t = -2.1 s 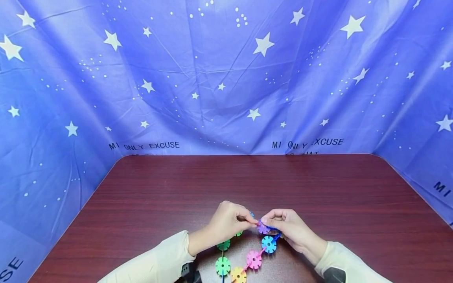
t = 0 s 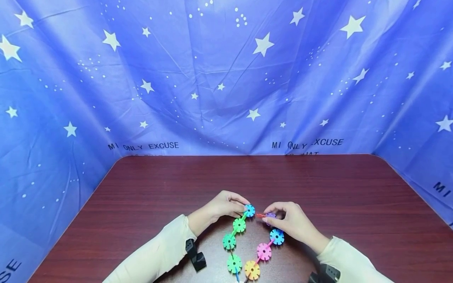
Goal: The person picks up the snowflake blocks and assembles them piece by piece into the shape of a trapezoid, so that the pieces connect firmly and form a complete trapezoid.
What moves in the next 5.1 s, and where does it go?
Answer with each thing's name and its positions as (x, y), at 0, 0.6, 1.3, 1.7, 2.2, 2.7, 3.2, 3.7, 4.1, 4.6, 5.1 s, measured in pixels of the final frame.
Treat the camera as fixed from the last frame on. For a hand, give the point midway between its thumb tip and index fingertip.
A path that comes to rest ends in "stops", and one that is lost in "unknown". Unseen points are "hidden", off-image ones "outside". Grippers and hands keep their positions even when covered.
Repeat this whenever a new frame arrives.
multicolored snowflake block assembly: (263, 251) (264, 251) (265, 254) (265, 255) (265, 253) (266, 254) (266, 256) (267, 256) (265, 256) (264, 255) (263, 240)
left hand: (252, 209) (252, 210) (255, 214) (255, 215) (253, 211) (255, 214) (254, 215) (254, 215) (256, 214) (257, 214) (239, 197)
right hand: (267, 219) (266, 218) (265, 220) (265, 221) (266, 220) (266, 220) (267, 221) (266, 221) (265, 221) (266, 221) (275, 209)

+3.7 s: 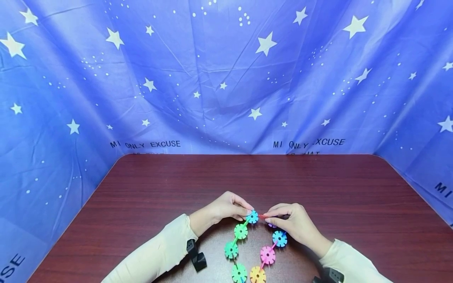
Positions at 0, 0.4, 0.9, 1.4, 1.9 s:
multicolored snowflake block assembly: (268, 254) (266, 255) (265, 253) (264, 238) (260, 210)
left hand: (255, 214) (257, 213) (259, 213) (241, 195) (235, 195)
right hand: (267, 219) (267, 219) (267, 219) (276, 208) (284, 190)

